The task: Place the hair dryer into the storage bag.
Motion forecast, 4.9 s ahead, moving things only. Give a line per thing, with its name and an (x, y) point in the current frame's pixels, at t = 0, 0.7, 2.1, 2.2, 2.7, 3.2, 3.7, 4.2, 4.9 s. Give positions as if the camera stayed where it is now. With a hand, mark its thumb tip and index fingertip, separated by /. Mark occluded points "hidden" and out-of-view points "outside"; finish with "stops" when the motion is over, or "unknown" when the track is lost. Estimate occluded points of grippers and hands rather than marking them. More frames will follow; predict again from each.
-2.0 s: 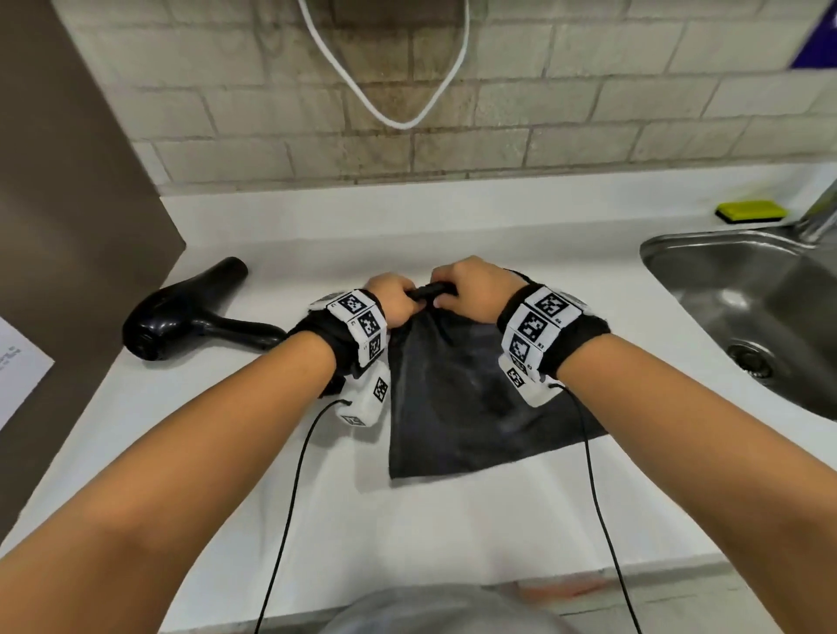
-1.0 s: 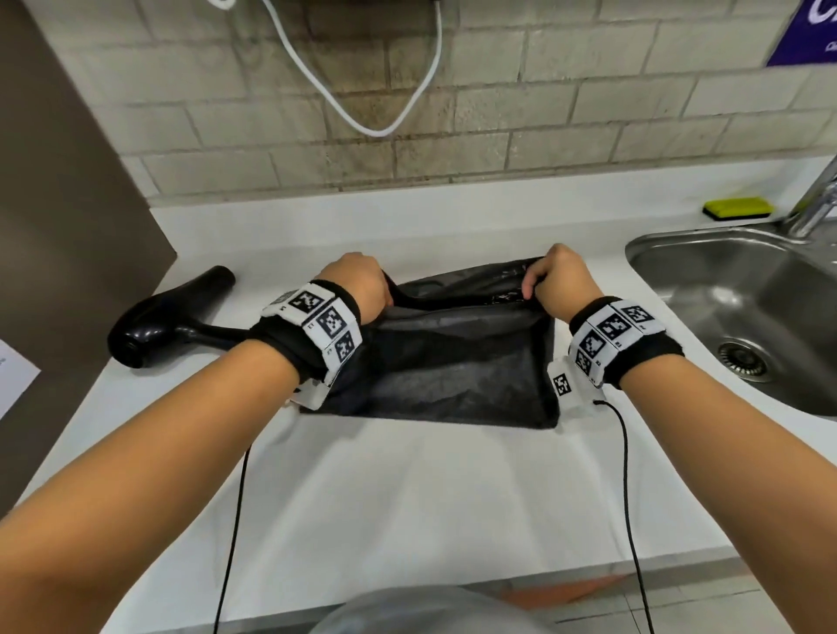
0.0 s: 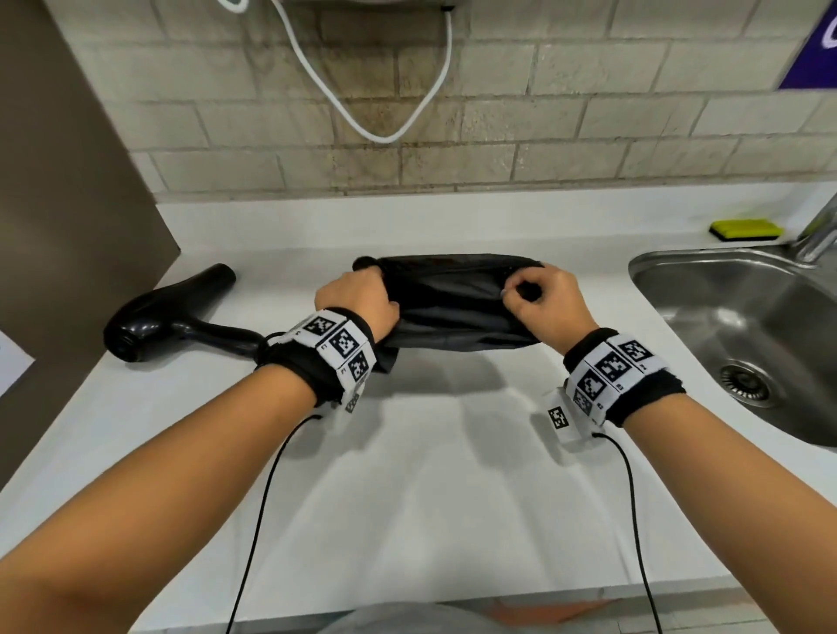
black storage bag: (451, 303) (435, 304) (178, 296) (184, 294) (221, 284) (238, 276) (277, 295) (385, 334) (368, 346)
black hair dryer: (170, 320) (170, 320) hidden hidden (287, 327) (331, 297) (411, 237) (353, 159) (333, 263)
left hand: (391, 300)/(375, 275) (368, 323)/(352, 266) (140, 306)/(102, 292) (147, 306)/(109, 291) (183, 300)/(149, 283) (194, 279)/(165, 269) (248, 301)/(211, 294) (353, 319)/(355, 320) (293, 257)/(324, 294)
right hand: (505, 293)/(499, 291) (519, 313)/(510, 300) (267, 370)/(264, 354) (275, 364)/(270, 344) (315, 339)/(311, 323) (361, 311)/(369, 298) (475, 289)/(492, 282) (420, 266)/(442, 238) (406, 341)/(425, 294)

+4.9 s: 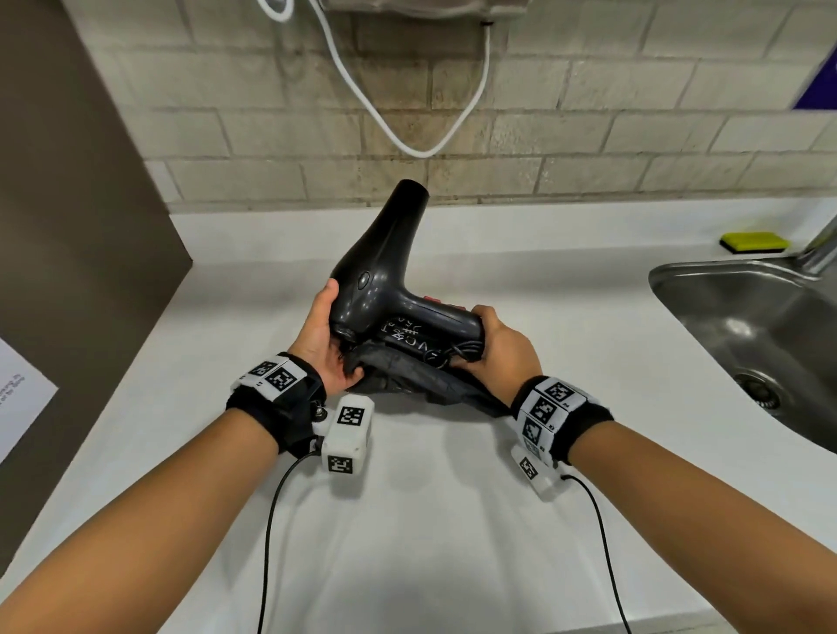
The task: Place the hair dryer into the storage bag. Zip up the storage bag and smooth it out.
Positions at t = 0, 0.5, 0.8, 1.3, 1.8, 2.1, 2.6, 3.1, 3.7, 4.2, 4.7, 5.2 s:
black storage bag: (418, 370) (426, 373) (434, 362) (423, 351) (452, 333) (453, 330) (444, 300) (445, 315) (448, 316) (467, 312) (448, 317) (431, 317)
black hair dryer: (386, 285) (401, 281) (434, 267) (434, 263) (431, 268) (436, 259) (396, 259) (366, 260) (435, 262) (429, 250) hidden hidden
left hand: (341, 278)/(372, 316) (363, 280)/(394, 312) (392, 312)/(395, 302) (355, 274)/(366, 267) (388, 247)/(427, 231) (464, 264)/(431, 241) (401, 246)/(366, 229) (394, 276)/(359, 268) (337, 267)/(384, 237) (385, 300)/(385, 229) (376, 260)/(401, 216) (382, 261)/(383, 236)
right hand: (451, 361)/(467, 313) (434, 345)/(442, 315) (463, 338)/(461, 312) (458, 334)/(457, 297) (462, 336)/(450, 299) (461, 335)/(447, 297) (499, 346)/(516, 319) (544, 279)/(534, 268) (552, 271)/(556, 259) (559, 249)/(564, 236) (501, 267)/(498, 252) (459, 262)/(458, 249)

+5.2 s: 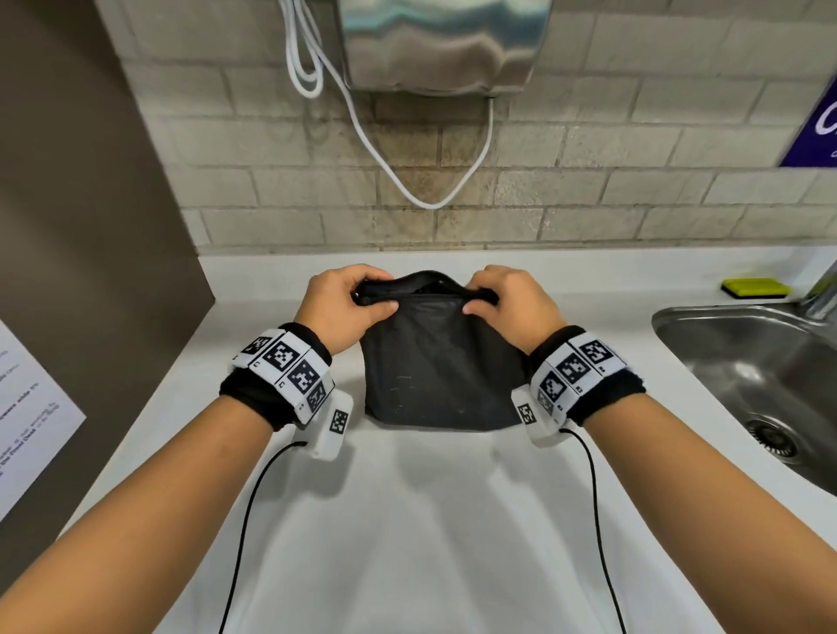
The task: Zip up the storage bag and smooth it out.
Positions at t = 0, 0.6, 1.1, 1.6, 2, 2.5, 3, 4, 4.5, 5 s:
black storage bag: (438, 356) (428, 365) (431, 369) (419, 365) (427, 374) (422, 376) (433, 374) (454, 363) (457, 355) (446, 364)
left hand: (393, 303)/(394, 280) (393, 311)/(386, 289) (398, 294)/(397, 268) (379, 306)/(375, 276) (398, 316)/(406, 296) (401, 312)/(401, 299) (421, 301)/(417, 292) (380, 329)/(401, 331) (362, 324)/(380, 297) (347, 320)/(368, 293)
right hand: (465, 304)/(464, 292) (426, 309)/(419, 284) (436, 302)/(417, 289) (433, 305)/(412, 316) (406, 316)/(414, 333) (425, 293)/(421, 304) (439, 294)/(439, 305) (526, 348)/(539, 337) (533, 300)/(541, 301) (533, 298)/(534, 292)

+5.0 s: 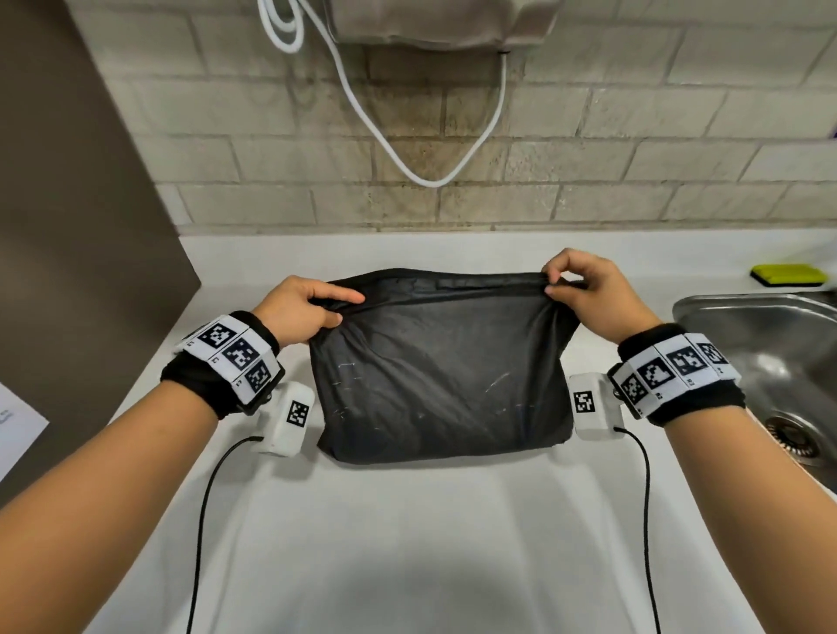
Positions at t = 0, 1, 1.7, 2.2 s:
black storage bag: (445, 366) (428, 352) (432, 315) (432, 312)
left hand: (336, 315)/(359, 284) (355, 300)/(362, 282) (386, 324)/(370, 280) (387, 318)/(370, 280)
right hand: (545, 292)/(547, 289) (514, 303)/(503, 310) (497, 289)/(490, 268) (501, 291)/(497, 276)

